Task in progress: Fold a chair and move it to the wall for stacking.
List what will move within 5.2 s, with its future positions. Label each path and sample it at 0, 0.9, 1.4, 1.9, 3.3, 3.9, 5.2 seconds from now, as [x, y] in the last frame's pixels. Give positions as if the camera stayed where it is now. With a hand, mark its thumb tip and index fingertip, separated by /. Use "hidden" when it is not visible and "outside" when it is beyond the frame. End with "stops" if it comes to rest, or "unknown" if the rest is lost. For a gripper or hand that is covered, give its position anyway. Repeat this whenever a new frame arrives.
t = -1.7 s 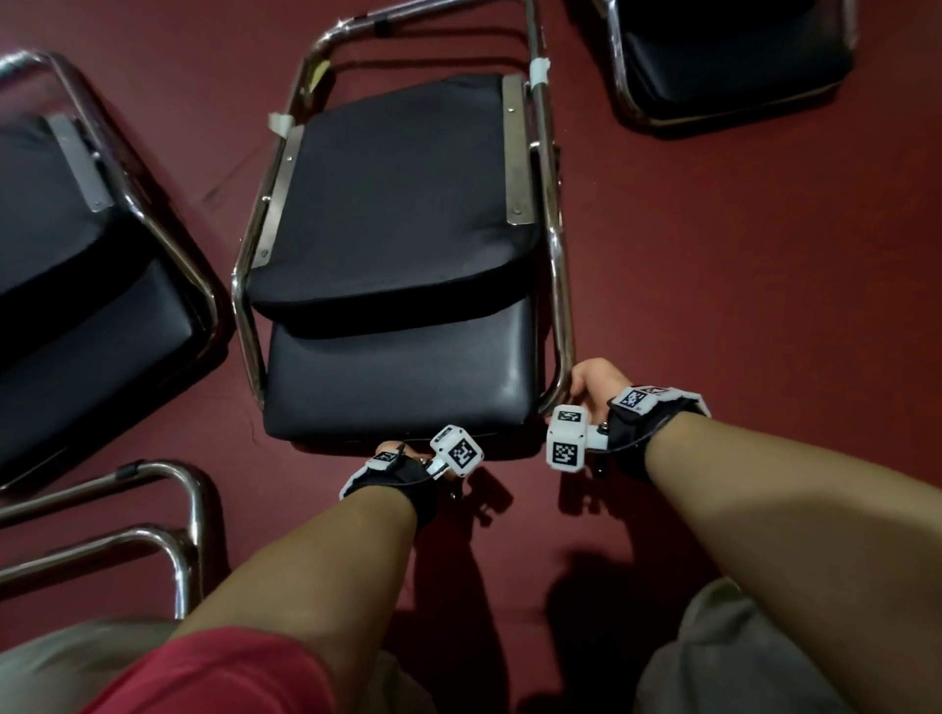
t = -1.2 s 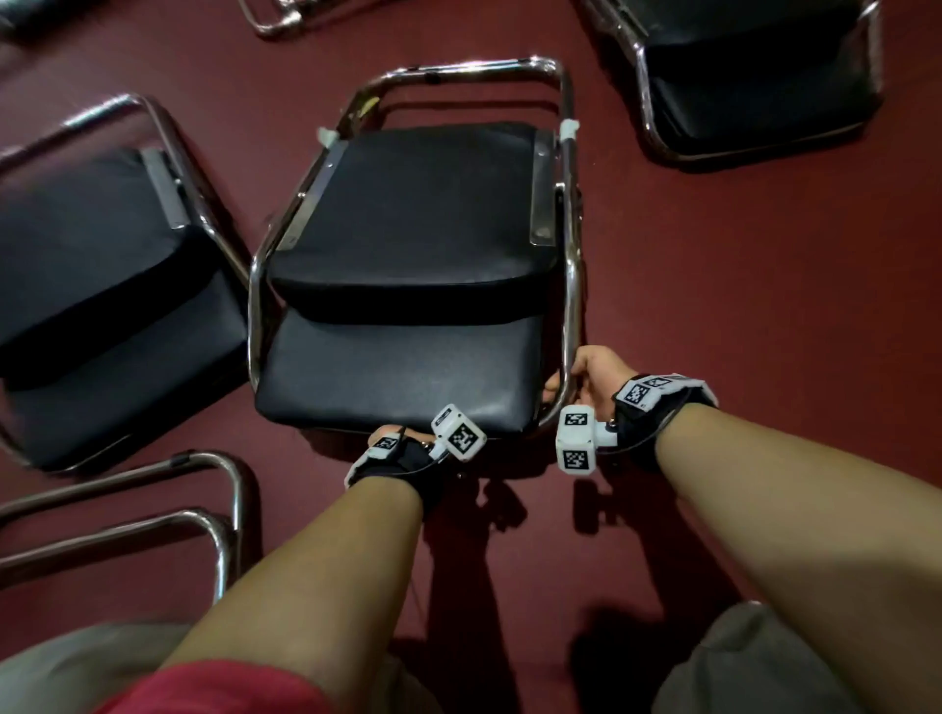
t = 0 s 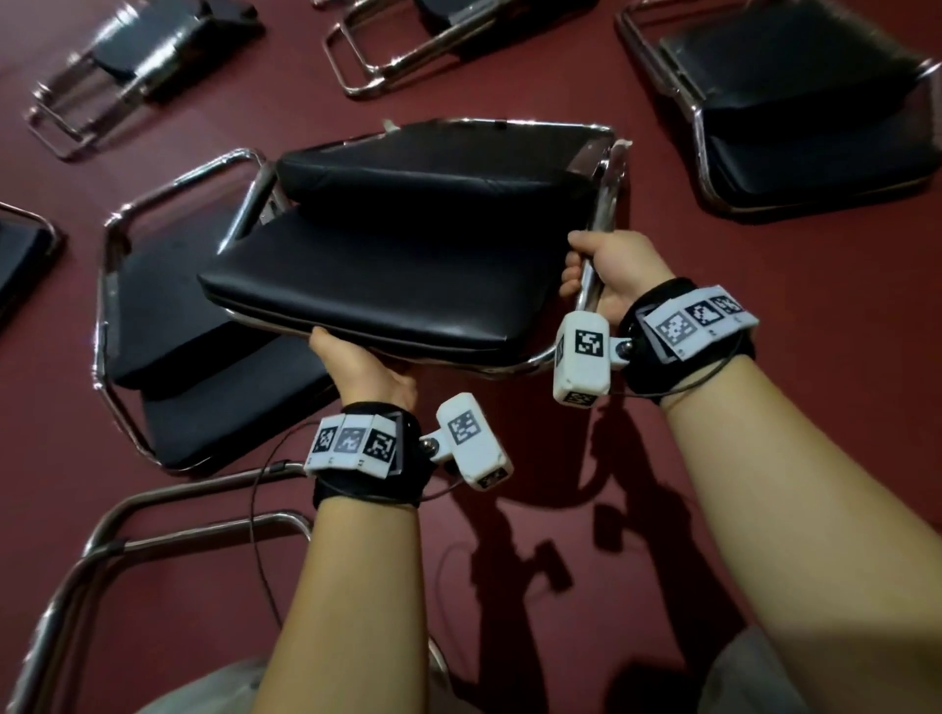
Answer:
black folding chair with chrome frame: [427, 228] outside hidden hidden hidden hidden outside
left hand: [326, 314]/[366, 298] outside/[116, 90] unknown
right hand: [567, 242]/[575, 245] [659, 108]/[681, 102] unknown

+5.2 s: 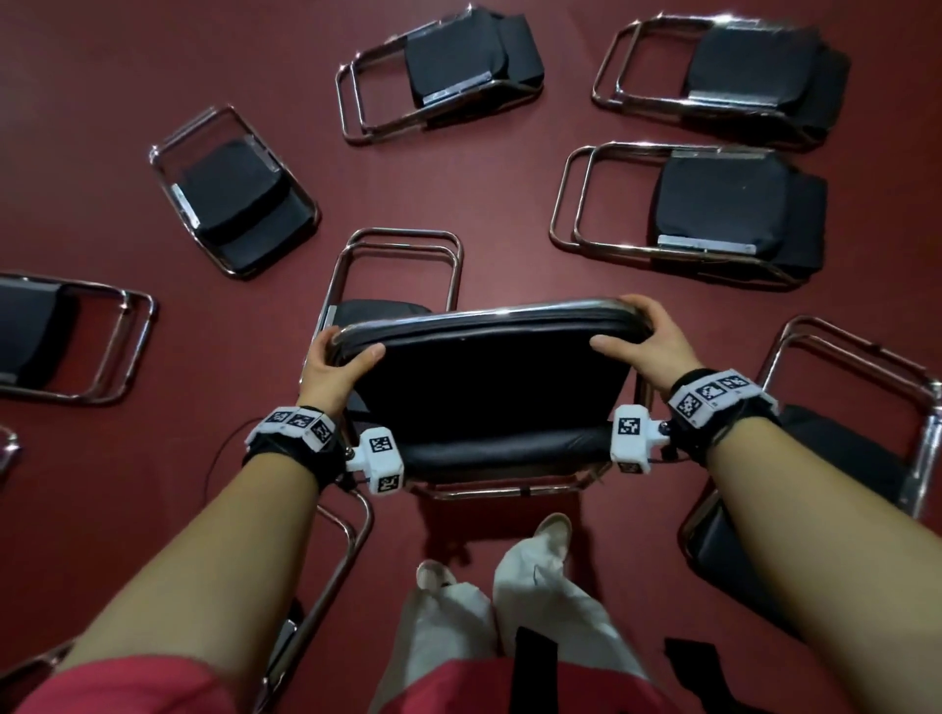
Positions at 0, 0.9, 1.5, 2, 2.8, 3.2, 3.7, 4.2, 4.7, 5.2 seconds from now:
black folding chair with chrome frame: [489, 397] [465, 448] [636, 692] outside hidden hidden hidden hidden hidden hidden
left hand: [378, 350]/[346, 332] [353, 374]/[335, 359] [579, 487]/[559, 431] outside unknown
right hand: [592, 344]/[618, 307] [590, 437]/[634, 418] outside unknown

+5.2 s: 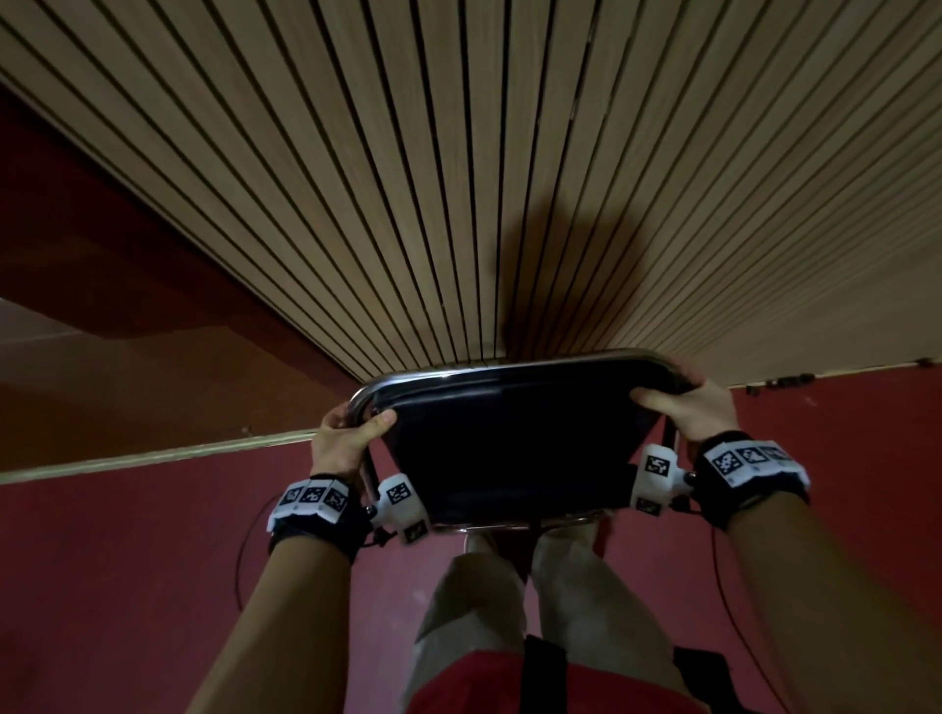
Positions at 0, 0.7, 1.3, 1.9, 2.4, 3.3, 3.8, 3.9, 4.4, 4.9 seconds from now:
black folding chair with chrome frame: [518, 445] [518, 424] [510, 419] [513, 411] [505, 403] hidden hidden hidden hidden hidden
left hand: [393, 409]/[364, 404] [408, 365]/[384, 366] [410, 361]/[387, 358] [430, 444]/[439, 451] [459, 423]/[462, 428] outside unknown
right hand: [632, 395]/[648, 372] [631, 350]/[650, 336] [623, 338]/[655, 340] [601, 429]/[597, 433] [646, 413]/[637, 420] unknown

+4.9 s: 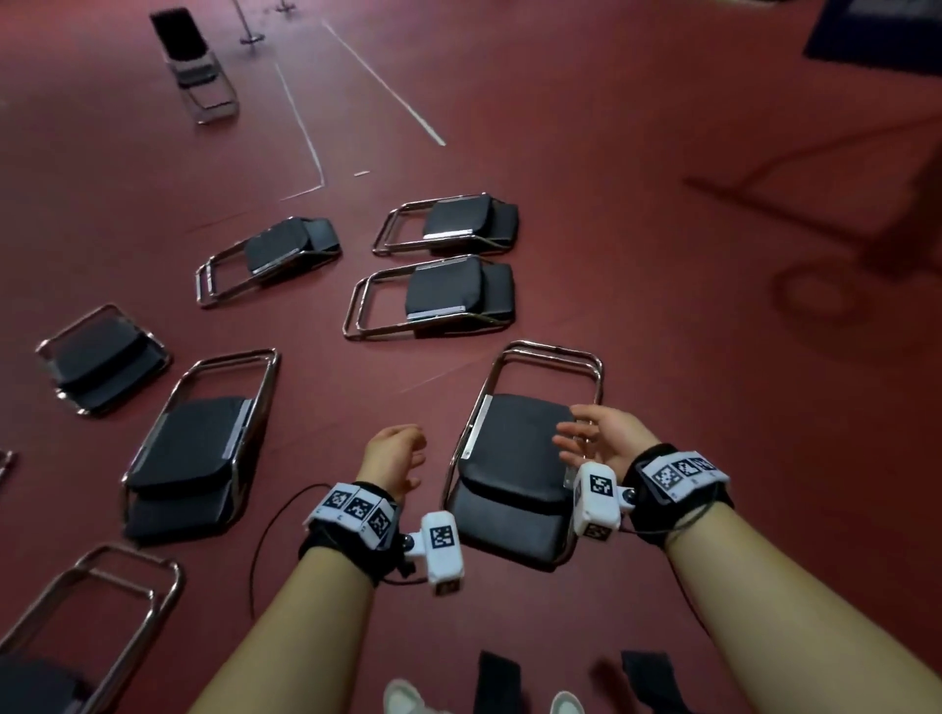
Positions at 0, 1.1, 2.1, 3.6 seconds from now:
black folding chair with chrome frame: [523, 453] [523, 453] [527, 453] [540, 466]
left hand: [423, 440]/[427, 428] [449, 423]/[449, 420] [450, 497]/[447, 490] [453, 495]/[447, 499]
right hand: [570, 413]/[567, 417] [527, 464]/[525, 463] [501, 530]/[500, 517] [494, 533]/[491, 544]

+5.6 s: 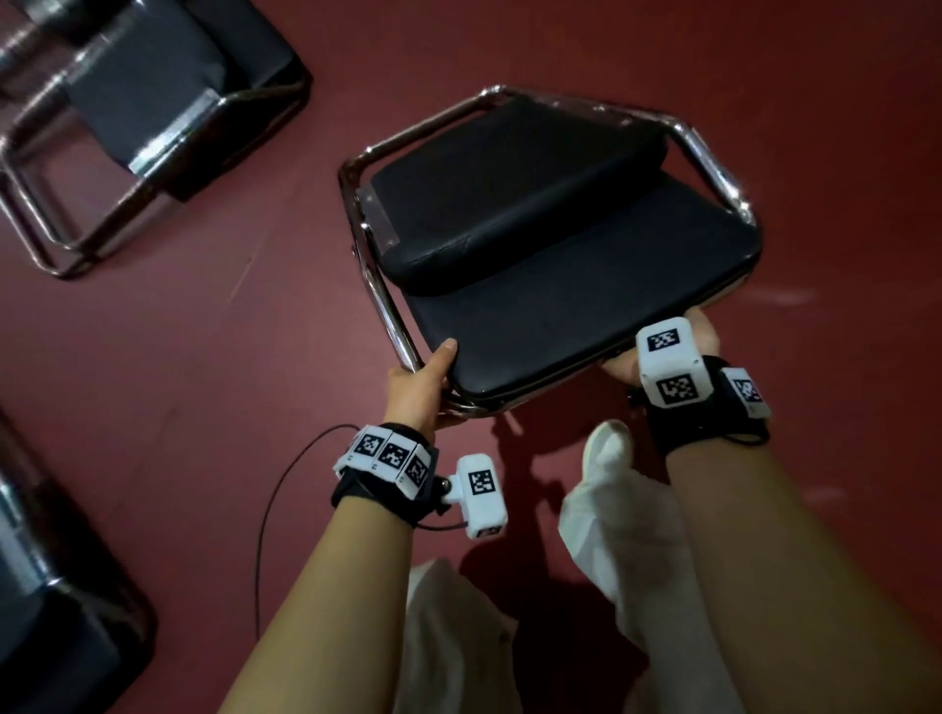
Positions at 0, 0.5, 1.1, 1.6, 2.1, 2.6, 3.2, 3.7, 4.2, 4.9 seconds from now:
black folding chair with chrome frame: [537, 236] [660, 163] outside outside outside outside outside outside outside outside
left hand: [455, 344]/[438, 365] [494, 298]/[483, 378] outside/[456, 178] outside/[338, 88] outside outside outside outside outside outside

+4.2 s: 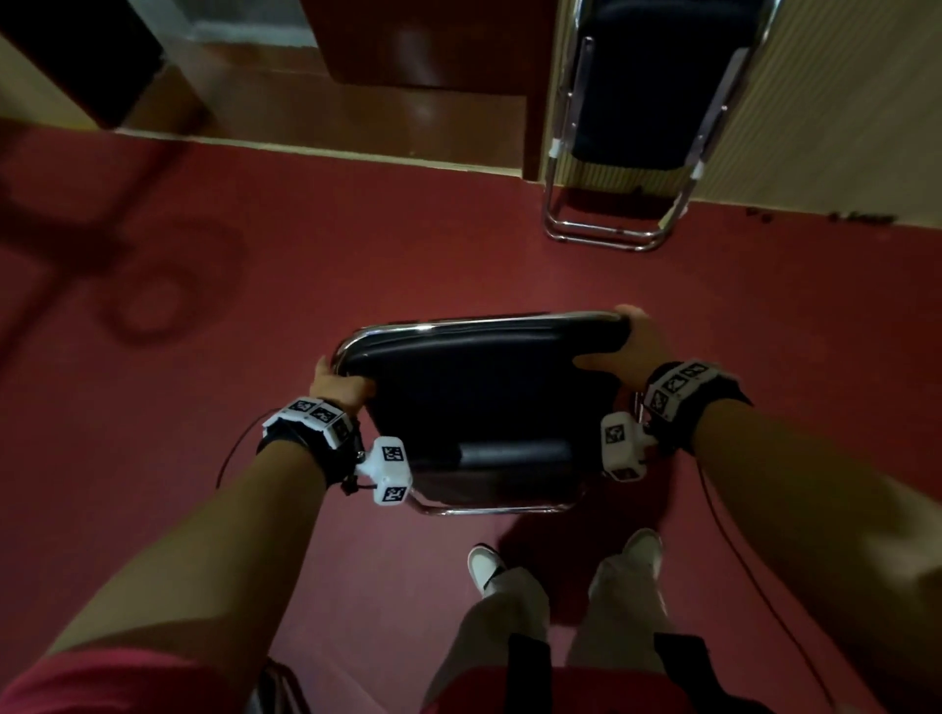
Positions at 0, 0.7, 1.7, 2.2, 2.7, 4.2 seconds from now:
black folding chair with chrome frame: [483, 412] [515, 379] [714, 145] [906, 52] outside outside
left hand: [371, 393]/[333, 362] [400, 351]/[369, 339] [605, 113]/[573, 112] outside/[779, 1] outside outside
right hand: [581, 364]/[608, 321] [621, 341]/[656, 320] [831, 105]/[848, 102] outside outside outside

